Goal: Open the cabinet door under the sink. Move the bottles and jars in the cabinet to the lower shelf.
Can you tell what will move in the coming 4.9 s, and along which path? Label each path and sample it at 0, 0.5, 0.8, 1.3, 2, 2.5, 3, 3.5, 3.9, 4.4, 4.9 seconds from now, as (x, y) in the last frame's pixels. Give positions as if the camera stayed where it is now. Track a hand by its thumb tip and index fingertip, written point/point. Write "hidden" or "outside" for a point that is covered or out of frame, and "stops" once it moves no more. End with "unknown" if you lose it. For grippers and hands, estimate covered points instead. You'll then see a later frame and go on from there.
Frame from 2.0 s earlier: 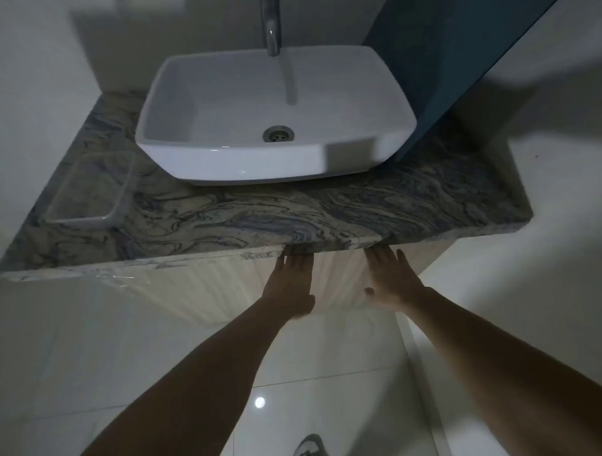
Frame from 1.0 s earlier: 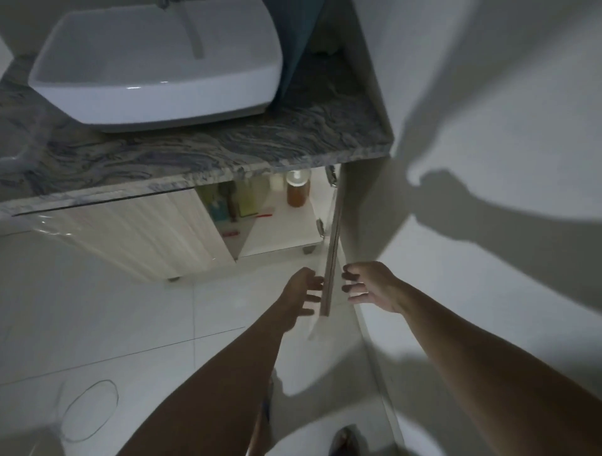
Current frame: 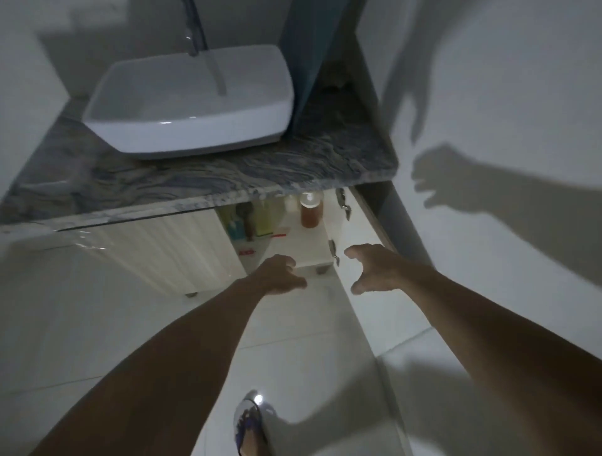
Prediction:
light wood cabinet door: (160, 252) (160, 252) (162, 249) (167, 267) (110, 302) (81, 321) (81, 312) (81, 312) (81, 312) hidden hidden
left hand: (308, 287)/(294, 265) (187, 262)/(182, 234) (178, 253)/(172, 216) (157, 268)/(159, 243) (56, 354)/(66, 377) outside (41, 332)/(19, 326) (179, 269)/(171, 257) (248, 250)/(240, 238) (287, 236)/(282, 223) (306, 219)/(306, 205)
right hand: (356, 291)/(347, 253) (213, 258)/(218, 218) (200, 247)/(194, 204) (200, 257)/(190, 257) (78, 328)/(61, 302) (50, 325)/(11, 315) (73, 314)/(79, 281) (208, 263)/(221, 240) (275, 249)/(283, 233) (303, 234)/(312, 226) (309, 214)/(312, 200)

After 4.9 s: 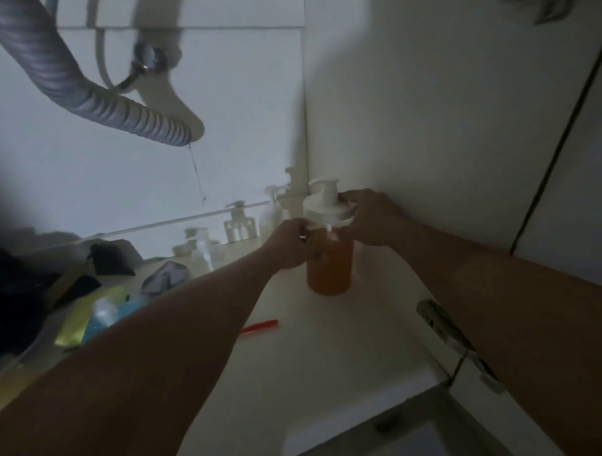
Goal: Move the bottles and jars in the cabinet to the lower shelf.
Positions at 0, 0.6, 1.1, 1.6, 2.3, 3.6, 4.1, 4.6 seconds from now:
large amber pump bottle: (329, 246) (397, 335) outside outside outside stops
pale cream pump bottle: (272, 216) (272, 216) (272, 216) (272, 216) (272, 216) (285, 251) outside outside
small clear pump bottle: (205, 251) (205, 251) (205, 251) (205, 251) (205, 251) (217, 277) outside outside
left hand: (322, 262)/(313, 233) (393, 357)/(358, 289) outside outside (239, 297)/(220, 273) (210, 280)/(215, 257) outside outside
right hand: (332, 238)/(331, 205) (421, 327)/(412, 238) outside outside/(467, 448) (288, 292)/(296, 246) (297, 273)/(291, 225) outside/(369, 437) outside

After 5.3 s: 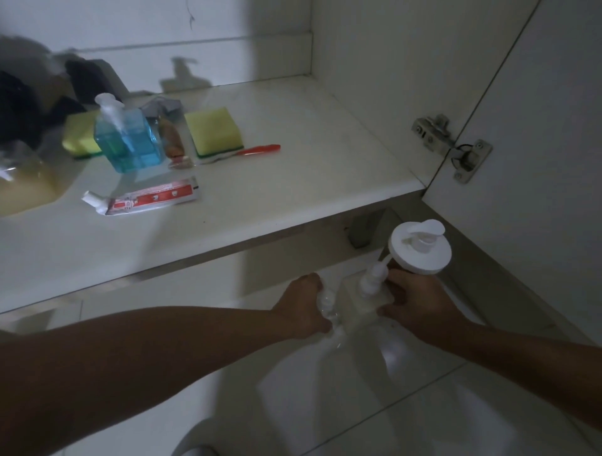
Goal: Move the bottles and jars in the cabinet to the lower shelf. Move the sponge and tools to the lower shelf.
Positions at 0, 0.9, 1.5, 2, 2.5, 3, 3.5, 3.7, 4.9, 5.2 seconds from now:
pale cream pump bottle: (364, 299) (344, 303) stops
square yellow soap bottle: (24, 181) (24, 181) outside (12, 177) (84, 239) (237, 354) (262, 342) (252, 346) hidden hidden
square blue soap bottle: (128, 138) (128, 138) (115, 137) (133, 145) (191, 204) (282, 325) (296, 329) (294, 329) hidden hidden
yellow and green sponge: (82, 134) (82, 134) (82, 134) (82, 134) (82, 134) (82, 134) (82, 134) (82, 134) (97, 135) (97, 137)
left hand: (333, 325)/(319, 291) (140, 186)/(130, 151) outside (19, 198)/outside (85, 266)/(71, 212) (235, 383)/(222, 343) (272, 369)/(256, 315) (256, 357)/(246, 300) (119, 160)/(109, 115) (116, 155)/(107, 120)
right hand: (381, 315)/(380, 298) (202, 164)/(202, 134) (107, 134)/(132, 104) (131, 157)/(108, 119) (181, 238)/(168, 171) (288, 348)/(265, 307) (306, 353)/(280, 309) (284, 325)/(263, 288) (208, 151)/(190, 116) (206, 147)/(191, 108)

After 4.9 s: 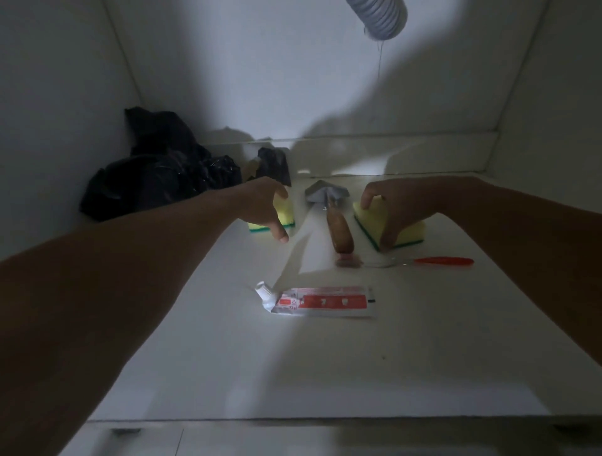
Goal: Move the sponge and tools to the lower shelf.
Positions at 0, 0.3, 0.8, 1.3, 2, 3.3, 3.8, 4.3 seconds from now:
yellow and green sponge: (273, 214) (273, 217) (269, 223) outside outside outside stops
yellow and green sponge: (388, 226) (395, 221) (373, 247) outside outside outside stops
small hoe with long wooden handle: (246, 179) (246, 179) (246, 179) (246, 179) (246, 179) (246, 179) (224, 193) (203, 189)
trowel with wooden handle: (334, 216) (334, 216) (334, 216) (334, 216) (334, 216) (326, 220) (333, 215) (332, 187)
left hand: (285, 241)/(285, 196) (284, 236)/(283, 201) (288, 257)/(282, 176) outside outside (231, 248)/(227, 214) (204, 214)/(201, 204) (195, 212)/(204, 188)
right hand: (379, 249)/(361, 206) (380, 246)/(368, 200) (344, 298)/(331, 210) outside outside (313, 234)/(326, 218) (325, 217)/(330, 202) (318, 185)/(325, 180)

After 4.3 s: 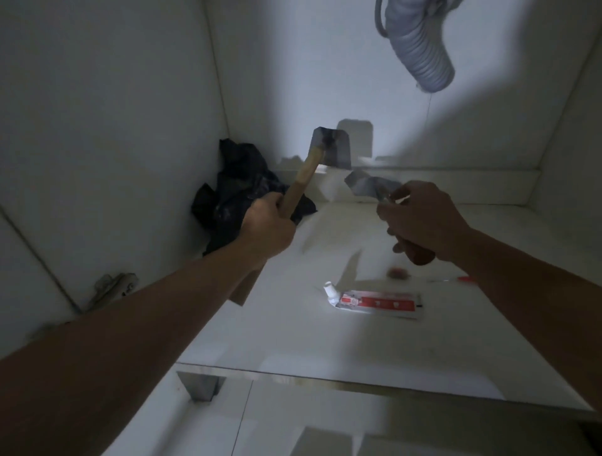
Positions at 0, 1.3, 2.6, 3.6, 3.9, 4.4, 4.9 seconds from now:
small hoe with long wooden handle: (287, 207) outside outside stops
trowel with wooden handle: (393, 212) outside outside stops
red and white toothpaste tube: (376, 303) (376, 303) (376, 303) (385, 302) (410, 321) outside outside
red-handled toothbrush: (447, 279) (447, 279) (447, 279) (451, 286) (481, 313) outside outside
left hand: (284, 223)/(289, 206) outside outside (352, 291)/(339, 279) (386, 307)/(366, 288) outside outside
right hand: (381, 209)/(386, 205) outside outside (452, 284)/(436, 273) (474, 307)/(467, 300) outside outside

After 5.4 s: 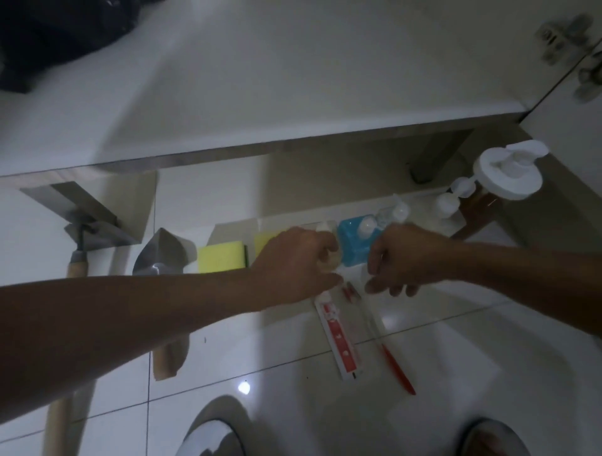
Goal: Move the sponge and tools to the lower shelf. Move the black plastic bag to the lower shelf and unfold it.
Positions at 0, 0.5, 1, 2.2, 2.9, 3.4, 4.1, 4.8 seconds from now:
black plastic bag: (56, 33) (56, 33) outside outside (132, 117) outside outside outside
left hand: (342, 276)/(336, 247) (203, 31)/(171, 11) (102, 29)/outside (74, 31)/outside (93, 160)/(94, 128) outside outside outside
right hand: (366, 289)/(371, 276) (246, 71)/(260, 60) outside (100, 30)/outside (168, 166)/(164, 121) outside/(106, 453) outside outside

